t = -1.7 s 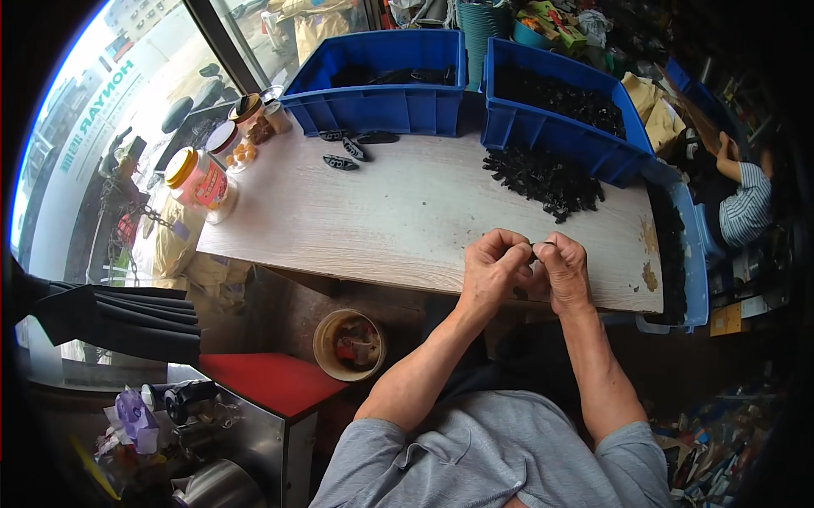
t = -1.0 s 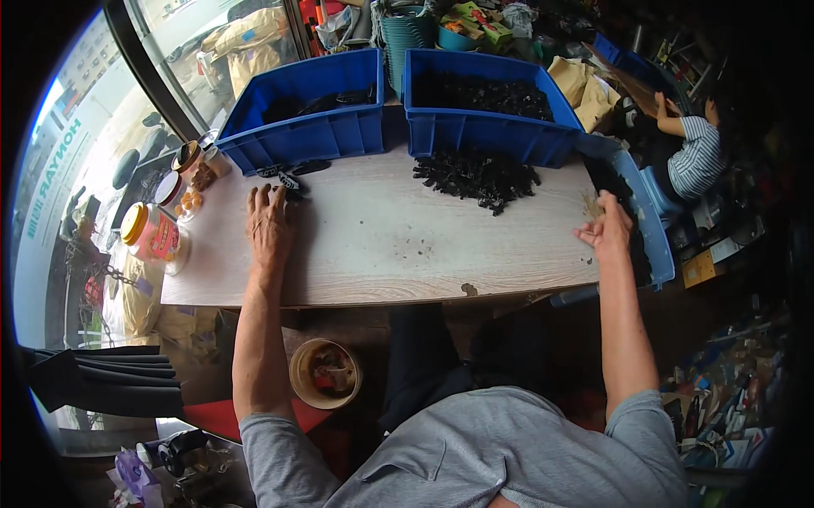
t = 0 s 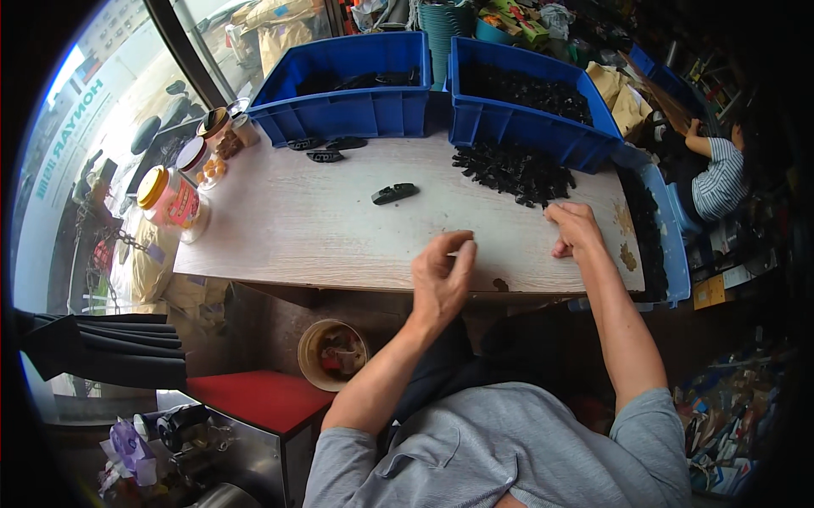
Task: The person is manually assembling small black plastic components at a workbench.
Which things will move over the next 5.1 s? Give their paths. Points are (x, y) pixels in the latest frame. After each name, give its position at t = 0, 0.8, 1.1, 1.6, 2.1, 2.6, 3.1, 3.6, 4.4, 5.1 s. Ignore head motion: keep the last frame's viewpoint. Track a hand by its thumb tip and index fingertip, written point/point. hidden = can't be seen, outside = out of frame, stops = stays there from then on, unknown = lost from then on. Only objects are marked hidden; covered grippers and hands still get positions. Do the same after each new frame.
black oval plastic housing: (394, 193) (394, 193) (394, 193) (394, 193) (418, 200) (488, 231) (505, 239) (510, 240) (593, 211) hidden
black oval plastic housing: (324, 156) (324, 156) (324, 156) (324, 156) (324, 156) (324, 156) (324, 156) (324, 156) (344, 162) (359, 166)
small black plastic clip: hidden (534, 225) (522, 222) (517, 231) (517, 231) (517, 224) hidden hidden hidden hidden
left hand: (469, 244)/(469, 235) (526, 230)/(524, 220) (513, 222)/(511, 223) (446, 202)/(436, 188) (414, 216)/(405, 204) (485, 239)/(479, 226) (511, 246)/(507, 236) (502, 234)/(501, 239) (348, 171)/(343, 147) (355, 173)/(354, 159)
right hand: (547, 210)/(552, 220) (540, 218)/(540, 234) (540, 215)/(532, 222) (527, 229)/(526, 232) (528, 225)/(528, 229) (533, 222)/(529, 223) (522, 231)/(520, 230) (520, 228)/(518, 235) (606, 209)/(598, 227) (551, 204)/(553, 211)

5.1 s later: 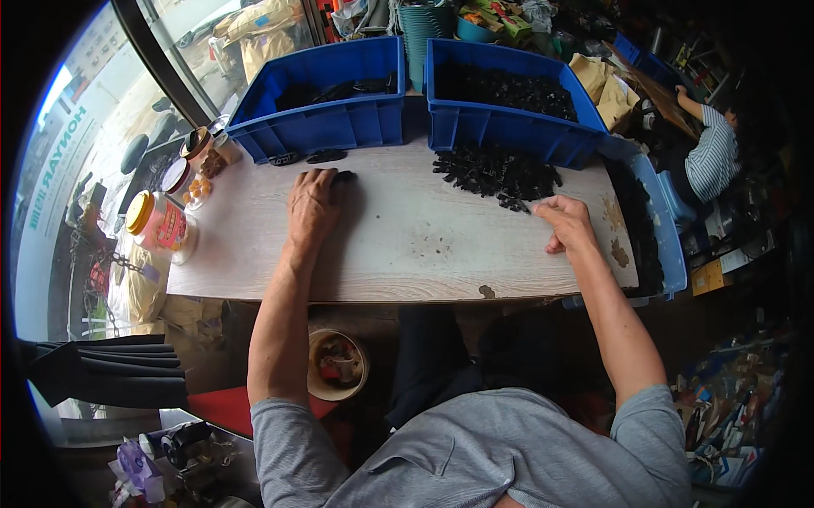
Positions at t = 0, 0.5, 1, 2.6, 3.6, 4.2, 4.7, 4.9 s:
black oval plastic housing: (340, 178) (345, 190) (345, 190) (397, 203) (470, 247) (482, 246) (473, 250) (485, 250)
small black plastic clip: hidden hidden (517, 210) (494, 223) hidden hidden hidden hidden
left hand: (336, 184)/(334, 171) (415, 241)/(415, 232) (483, 232)/(472, 215) (392, 213)/(389, 198) (489, 252)/(486, 238) (477, 235)/(478, 242) (466, 241)/(468, 243) (473, 246)/(476, 247)
right hand: (536, 204)/(539, 210) (525, 205)/(526, 206) (524, 211)/(526, 214) (508, 220)/(507, 223) (494, 236)/(499, 233) (489, 233)/(491, 234) (480, 239)/(493, 256) (495, 236)/(505, 255)

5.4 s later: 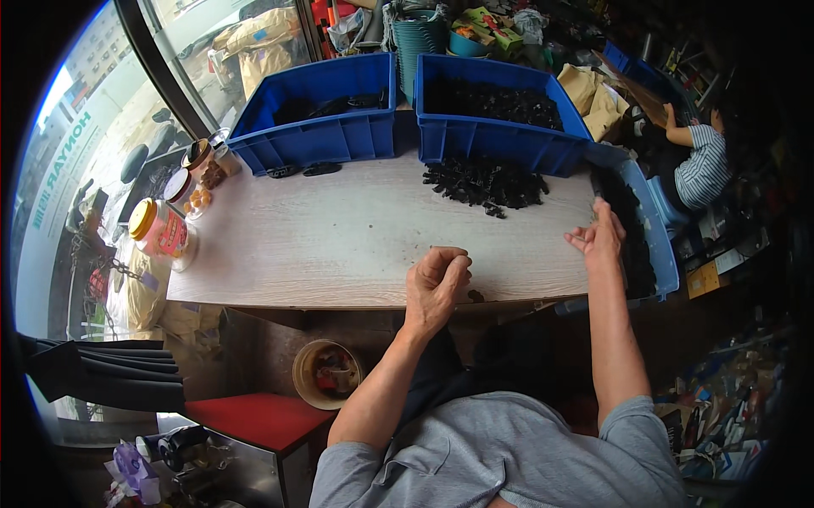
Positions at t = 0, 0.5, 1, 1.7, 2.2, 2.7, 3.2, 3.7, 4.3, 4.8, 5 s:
black oval plastic housing: (322, 169) (322, 169) (322, 169) (322, 169) (322, 169) (338, 169) (372, 199) (431, 235) (422, 228) (443, 246) (450, 249)
small black plastic clip: hidden (496, 211) (493, 223) (464, 237) (466, 240) (471, 242) (474, 238) stops
left hand: (463, 260)/(466, 259) (465, 264)/(468, 261) (466, 233)/(466, 234) (454, 234)/(457, 239) (452, 232)/(454, 227) (332, 186)/(330, 169) (372, 209)/(368, 200) (434, 242)/(427, 232) (434, 248)/(425, 234) (431, 253)/(430, 236) (452, 260)/(448, 244)
right hand: (602, 197)/(594, 206) (503, 215)/(509, 215) (498, 230)/(505, 230) (470, 248)/(471, 236) (475, 242)/(479, 240) (481, 239)/(483, 240) (486, 237)/(485, 238) stops

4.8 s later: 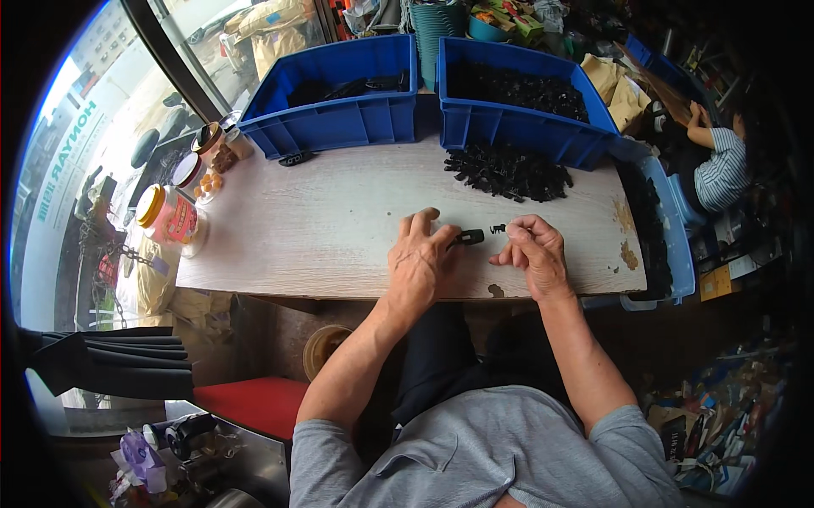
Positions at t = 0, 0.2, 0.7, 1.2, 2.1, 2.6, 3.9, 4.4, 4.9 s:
black oval plastic housing: (464, 237) (471, 241) (486, 245) (492, 246) (521, 241) hidden hidden hidden hidden
black oval plastic housing: (296, 159) (296, 159) (296, 159) (296, 159) (296, 159) (296, 159) (296, 159) (300, 159) (309, 173)
left hand: (451, 245)/(450, 226) (473, 252)/(469, 236) (498, 250)/(493, 239) (486, 235)/(485, 241) (475, 219)/(468, 209) (468, 187)/(469, 184) (496, 230)/(500, 235) (301, 175)/(289, 152) (310, 180)/(302, 172)
right hand: (511, 230)/(509, 231) (514, 230)/(511, 231) (507, 238)/(507, 236) (502, 235)/(502, 238) (535, 227)/(540, 248) (642, 202)/(631, 213) (511, 229)/(509, 230) (512, 230)/(510, 235) (518, 229)/(517, 236)

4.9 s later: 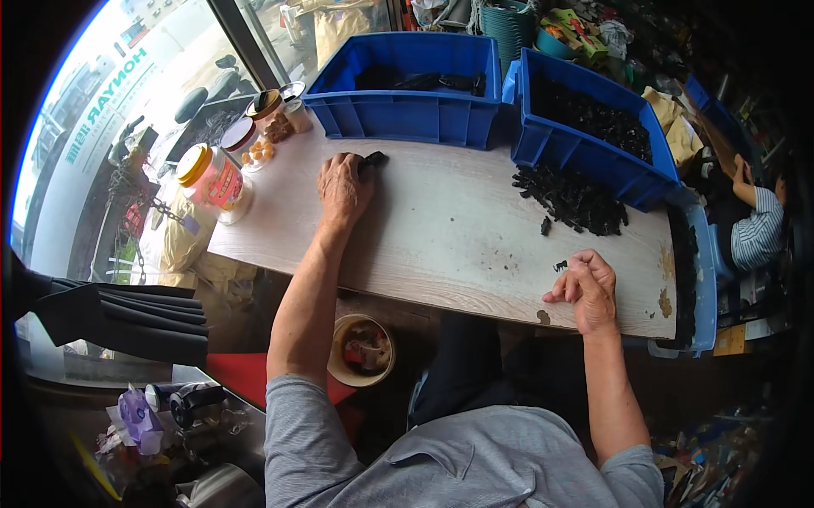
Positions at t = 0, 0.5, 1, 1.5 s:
black oval plastic housing: (371, 161) (436, 207) (465, 222) (497, 243)
left hand: (369, 168)/(362, 159) (433, 217)/(428, 210) (452, 233)/(449, 217) (490, 255)/(488, 233)

